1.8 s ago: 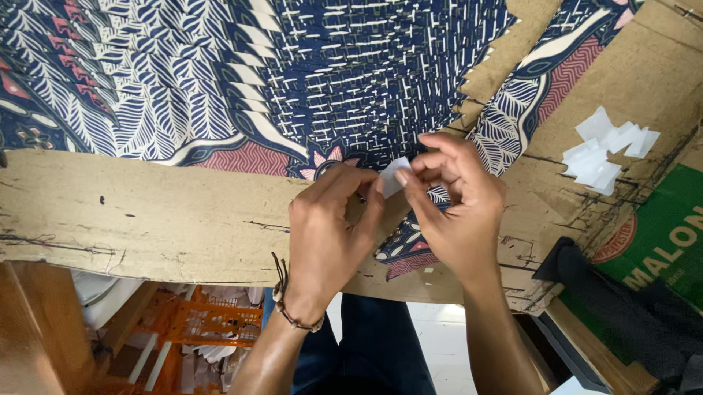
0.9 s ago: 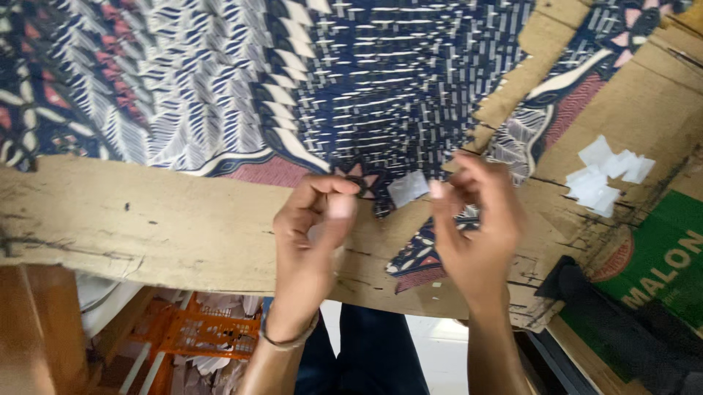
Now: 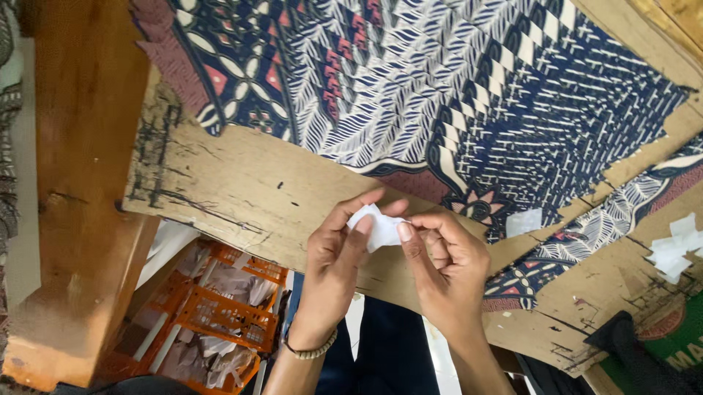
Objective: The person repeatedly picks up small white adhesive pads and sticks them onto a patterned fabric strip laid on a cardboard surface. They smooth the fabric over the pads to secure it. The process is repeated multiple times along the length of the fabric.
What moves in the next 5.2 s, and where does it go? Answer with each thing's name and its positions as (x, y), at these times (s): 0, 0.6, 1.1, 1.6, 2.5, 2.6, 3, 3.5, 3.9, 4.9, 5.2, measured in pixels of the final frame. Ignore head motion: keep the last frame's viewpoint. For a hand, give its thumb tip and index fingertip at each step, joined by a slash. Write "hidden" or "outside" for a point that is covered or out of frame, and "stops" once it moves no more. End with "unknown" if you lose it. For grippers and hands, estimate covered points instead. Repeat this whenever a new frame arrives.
small white adhesive pad: (380, 228) (318, 221) (303, 157) (147, 86) (189, 85) (189, 85) (189, 85) (189, 85) (189, 85) (189, 85) hidden
navy patterned fabric strip: (626, 200) (626, 200) (626, 200) (626, 200) (626, 200) (626, 200) (626, 200) (656, 202) (666, 224) (380, 223) (389, 173)
left hand: (369, 221)/(380, 190) (341, 221)/(332, 190) (268, 221)/(276, 211) (209, 175)/(209, 166) (228, 152)/(200, 125) (218, 165)/(194, 144) (401, 238)/(393, 242) (571, 317)/(555, 291) (630, 363)/(619, 357) (136, 164)/(150, 184) (145, 92)/(142, 120)
right hand: (403, 231)/(405, 223) (333, 212)/(338, 203) (322, 155)/(316, 147) (162, 80)/(119, 48) (259, 100)/(261, 61) (353, 155)/(366, 122) (551, 313)/(583, 296) (568, 310)/(582, 301) (667, 333)/(634, 327) (553, 278)/(560, 274) (565, 248)/(577, 249)

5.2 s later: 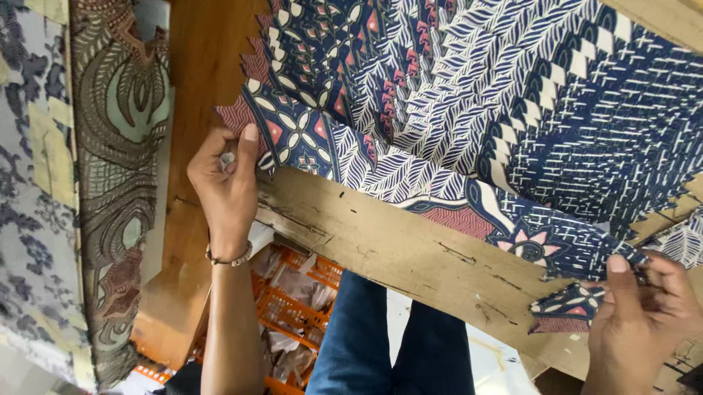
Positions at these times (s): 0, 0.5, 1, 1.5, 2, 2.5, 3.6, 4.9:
small white adhesive pad: hidden hidden (524, 306) (574, 311) (603, 277) (580, 256) (573, 246) (573, 246)
left hand: (251, 132)/(247, 151) (258, 181)/(252, 177) (514, 305)/(523, 273) (572, 302)/(568, 273) (516, 284)/(531, 292) (555, 275)/(579, 257) (555, 282)/(557, 253) (296, 214)/(313, 217)
right hand: (615, 264)/(628, 265) (620, 268)/(658, 263) (547, 320)/(568, 293) (609, 320)/(615, 314) (625, 289)/(637, 279) (595, 260)/(612, 239) (613, 251)/(650, 231) (312, 217)/(296, 203)

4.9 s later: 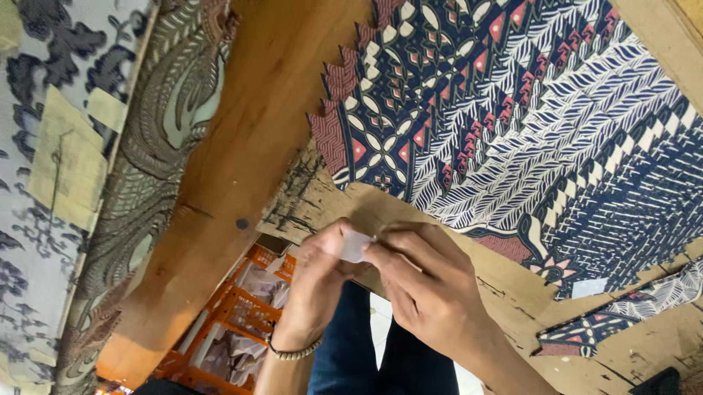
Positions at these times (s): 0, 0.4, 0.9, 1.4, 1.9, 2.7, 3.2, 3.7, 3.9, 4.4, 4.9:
small white adhesive pad: (354, 246) (337, 194) (319, 155) (319, 151) (404, 156) (404, 156) (404, 156) (404, 156) (404, 156) hidden hidden
navy patterned fabric strip: (683, 287) (683, 287) (683, 287) (683, 287) (683, 287) (683, 287) outside (515, 304) (461, 257) (433, 221) (433, 221)
left hand: (343, 244)/(360, 248) (337, 207)/(343, 205) (336, 204)/(323, 173) (345, 204)/(332, 170) (381, 230)/(382, 230) (600, 371)/(591, 344) outside (356, 254)/(347, 267) (315, 164)/(307, 193) (314, 145)/(290, 143) (501, 296)/(506, 249)
right hand: (382, 259)/(374, 244) (344, 195)/(342, 182) (335, 156)/(309, 116) (325, 146)/(314, 106) (597, 304)/(622, 296) (605, 378)/(620, 371) outside unknown

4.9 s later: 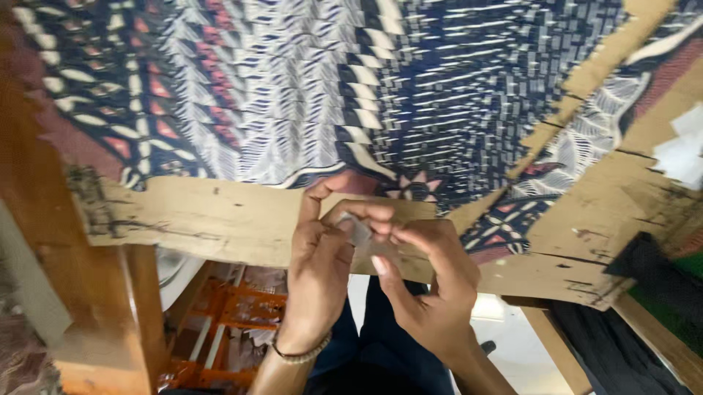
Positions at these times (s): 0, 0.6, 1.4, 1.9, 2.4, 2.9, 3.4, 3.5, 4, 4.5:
small white adhesive pad: (354, 229) (489, 256) (495, 201) (499, 197) (501, 192) (490, 199) stops
navy patterned fabric strip: (610, 106) (610, 106) (610, 106) (610, 106) (610, 106) (610, 106) (615, 114) (609, 116) (627, 129) (627, 129)
left hand: (343, 227)/(342, 175) (461, 240)/(475, 214) (497, 207)/(489, 197) (498, 203)/(496, 190) (498, 196)/(498, 187) (501, 209)/(494, 179) (511, 220)/(508, 191) (519, 222)/(516, 193) (606, 253)/(605, 212) (603, 247)/(600, 211)
right hand: (383, 253)/(402, 231) (509, 262)/(514, 247) (522, 203)/(554, 174) (525, 198)/(557, 168) (528, 202)/(565, 175) (532, 256)/(567, 238) (565, 267)/(584, 261) (568, 270)/(591, 266) (675, 240)/(695, 223) outside

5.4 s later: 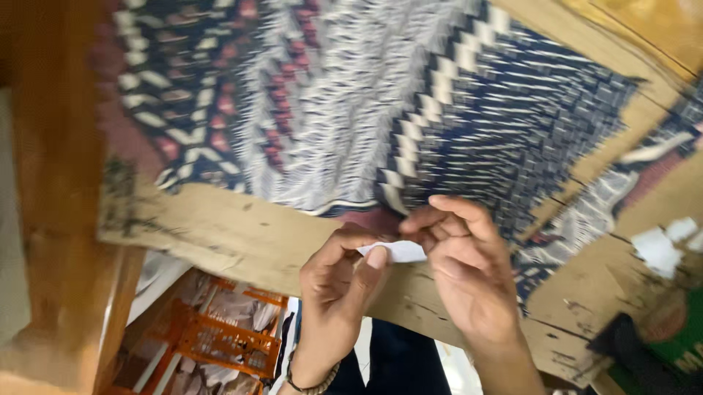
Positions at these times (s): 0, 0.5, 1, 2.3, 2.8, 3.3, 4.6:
small white adhesive pad: (395, 251) (247, 235) (157, 169) hidden hidden hidden (179, 171)
navy patterned fabric strip: (613, 184) (613, 184) (613, 184) (613, 184) (630, 198) (689, 206) (389, 299)
left hand: (383, 256)/(386, 246) (232, 257)/(219, 229) (180, 210)/(162, 191) (264, 239)/(235, 210) (514, 330)/(521, 304) (532, 352)/(529, 316) (176, 265)/(168, 254)
right hand: (442, 268)/(428, 210) (236, 239)/(227, 220) (153, 162)/(123, 136) (521, 302)/(551, 281) (545, 326)/(558, 322) outside (530, 326)/(547, 311)

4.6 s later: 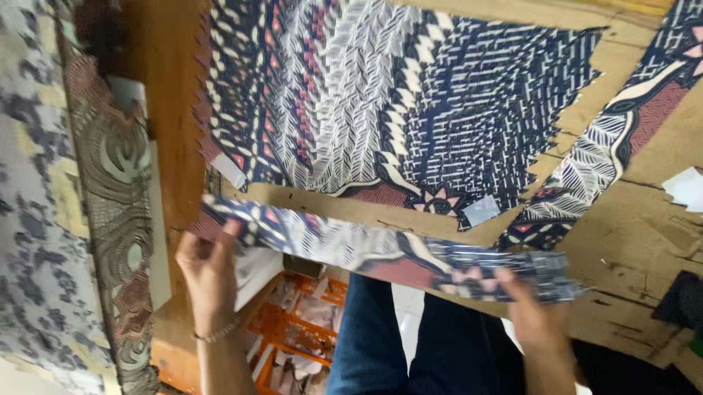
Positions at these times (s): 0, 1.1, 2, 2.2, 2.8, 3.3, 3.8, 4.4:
small white adhesive pad: hidden hidden outside outside outside (513, 262) (475, 244) (481, 217)
navy patterned fabric strip: (368, 248) (338, 192) stops
left hand: (228, 224)/(224, 218) (217, 181)/(176, 172) (584, 279)/(587, 245) (634, 276)/(637, 247) (697, 281)/(685, 262) (489, 266)/(490, 261) (459, 255)/(456, 249) (470, 229)/(461, 225)
right hand: (503, 272)/(514, 256) (510, 228)/(528, 217) outside outside outside (523, 284)/(541, 268) (486, 247)/(489, 245) (491, 215)/(498, 216)

